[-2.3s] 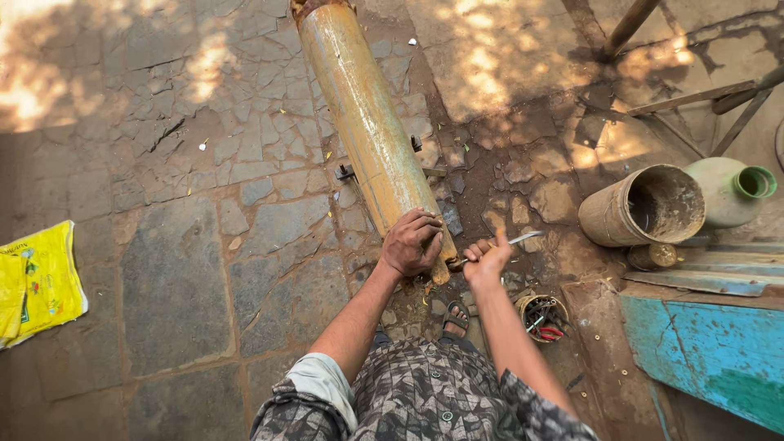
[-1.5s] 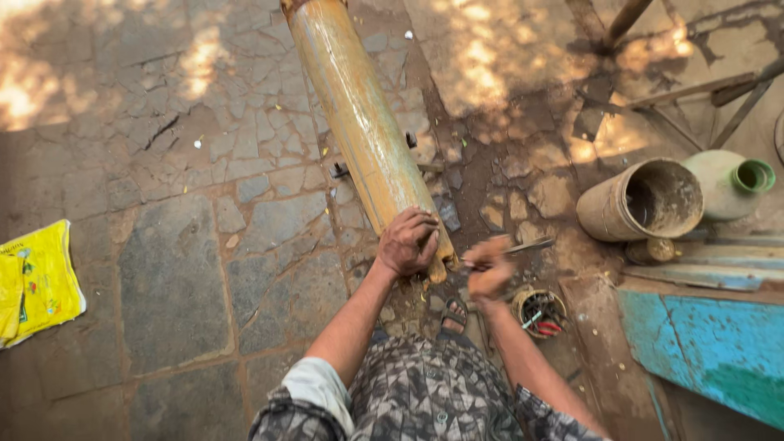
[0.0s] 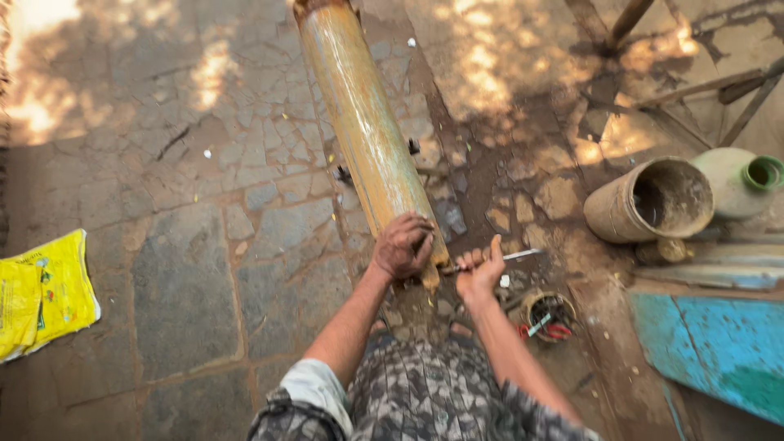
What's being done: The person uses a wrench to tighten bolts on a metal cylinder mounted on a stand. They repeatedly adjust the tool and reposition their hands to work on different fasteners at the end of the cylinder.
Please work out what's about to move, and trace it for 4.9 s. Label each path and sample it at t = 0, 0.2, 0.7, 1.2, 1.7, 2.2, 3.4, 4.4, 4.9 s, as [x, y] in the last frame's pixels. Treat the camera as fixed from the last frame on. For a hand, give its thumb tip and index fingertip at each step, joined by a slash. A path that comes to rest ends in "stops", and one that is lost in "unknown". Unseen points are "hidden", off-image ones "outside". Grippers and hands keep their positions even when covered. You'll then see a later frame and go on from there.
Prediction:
rusty yellow metal cylinder: [365, 130] [365, 132] [366, 125] [363, 130] [365, 130] [365, 123] [348, 142] [365, 125] [372, 126]
steel ring wrench: [492, 260] [499, 262] [490, 256] [484, 265] [496, 254] [491, 262] [467, 296] [486, 249] [507, 267]
right hand: [506, 239]/[492, 265] [508, 241]/[492, 266] [500, 250]/[486, 273] [506, 248]/[492, 270] [499, 244]/[488, 270] [485, 237]/[484, 261] [475, 286]/[479, 294] [520, 228]/[508, 242] [567, 239]/[540, 258]

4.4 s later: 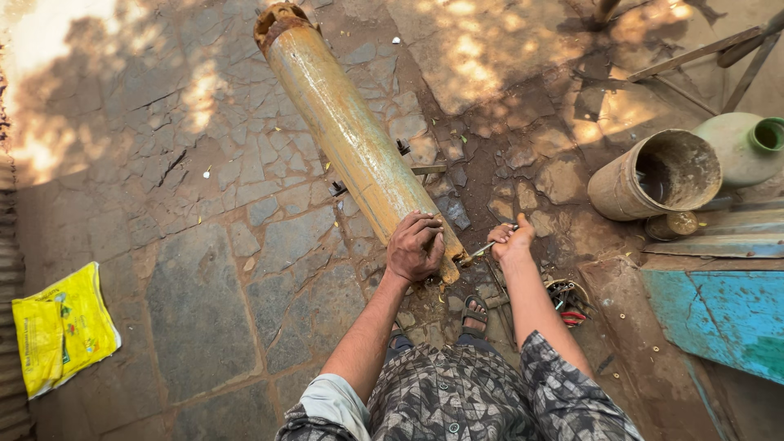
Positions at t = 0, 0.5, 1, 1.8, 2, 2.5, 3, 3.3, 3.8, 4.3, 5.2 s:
steel ring wrench: [492, 244] [515, 262] [490, 248] [500, 250] [493, 250] [508, 248] [495, 258] [505, 253] [487, 263] [490, 261] [496, 257]
right hand: [526, 218]/[514, 234] [574, 229]/[547, 250] [522, 221]/[516, 239] [552, 225]/[530, 244] [536, 219]/[522, 238] [551, 209]/[532, 230] [521, 228]/[512, 248] [559, 216]/[536, 238] [520, 232]/[513, 253] [540, 232]/[518, 251] [529, 230]/[516, 246]

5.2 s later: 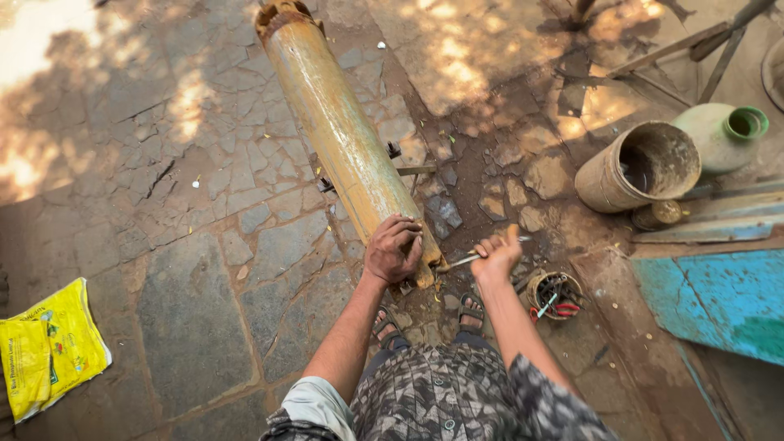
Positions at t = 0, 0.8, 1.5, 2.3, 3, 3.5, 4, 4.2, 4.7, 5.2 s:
steel ring wrench: [484, 254] [473, 259] [491, 247] [483, 244] [479, 238] [501, 243] [474, 264] [505, 233] [499, 227] [494, 232]
left hand: [417, 236]/[419, 232] [418, 239]/[417, 235] [421, 238]/[422, 235] [422, 235]/[422, 232] [420, 234]/[422, 231] [422, 232]/[422, 226] [425, 221]/[425, 217] stops
right hand: [514, 226]/[503, 242] [506, 229]/[494, 253] [519, 218]/[509, 241] [516, 217]/[505, 237] [500, 219]/[490, 237] [527, 220]/[510, 239] [476, 235]/[468, 248] [511, 216]/[495, 241] [509, 212]/[497, 238] [496, 215]/[491, 240]

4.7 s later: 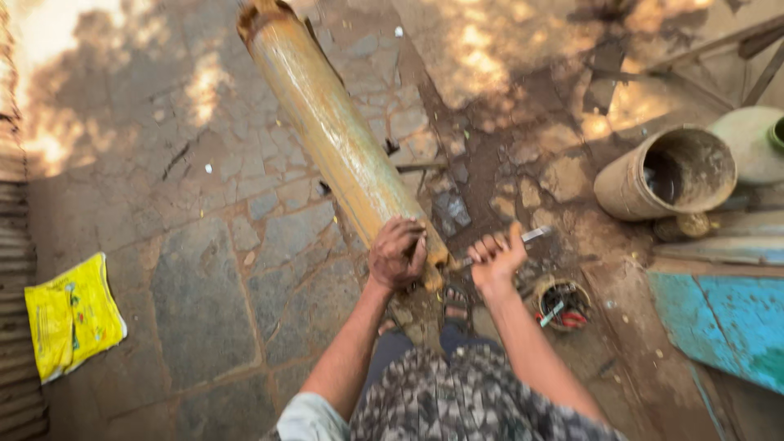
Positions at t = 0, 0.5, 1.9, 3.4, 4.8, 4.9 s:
rusty yellow metal cylinder: [341, 135] [339, 144] [334, 145] [331, 148] [338, 146] [338, 150]
steel ring wrench: [501, 247] [496, 252] [491, 255] [460, 283] [472, 285] [471, 288]
right hand: [513, 232]/[498, 260] [499, 234]/[491, 260] [501, 230]/[496, 254] [470, 259]/[463, 277] [450, 271]/[453, 276] [448, 277]/[450, 275]

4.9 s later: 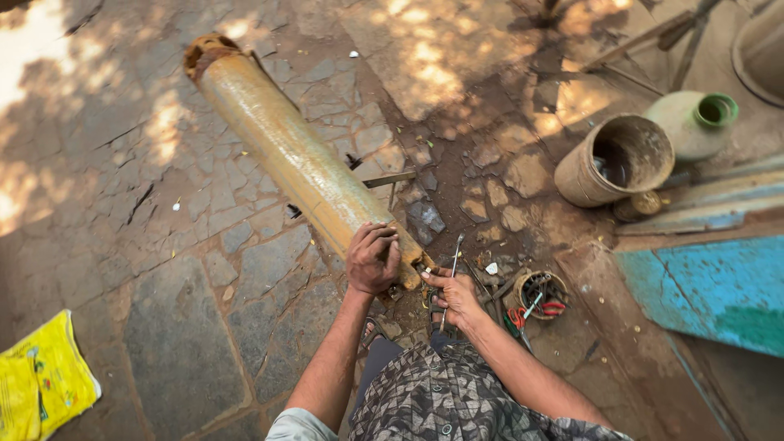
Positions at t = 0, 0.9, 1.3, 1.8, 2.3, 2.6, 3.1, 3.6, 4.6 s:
rusty yellow metal cylinder: [306, 162] [323, 212] [304, 193] [304, 151] [345, 154] [329, 151] [312, 183] [283, 162] [265, 163]
steel ring wrench: [451, 282] [602, 421] [526, 377] [447, 240] [424, 230] [420, 221] [431, 227] [440, 213] [417, 240]
left hand: [394, 242]/[395, 239] [342, 257]/[347, 252] [359, 272]/[362, 265] [367, 270]/[385, 269] [401, 226]/[428, 216] [403, 222]/[433, 211] [375, 243]/[413, 230] [343, 258]/[366, 248] [399, 291]/[385, 268]
right hand: [427, 274]/[430, 273] [608, 402]/[585, 413] [533, 365]/[538, 373] [437, 250]/[444, 257] [405, 218]/[425, 217] [402, 227]/[422, 226] [401, 229]/[435, 222] [439, 207]/[439, 229] [430, 192]/[399, 222]

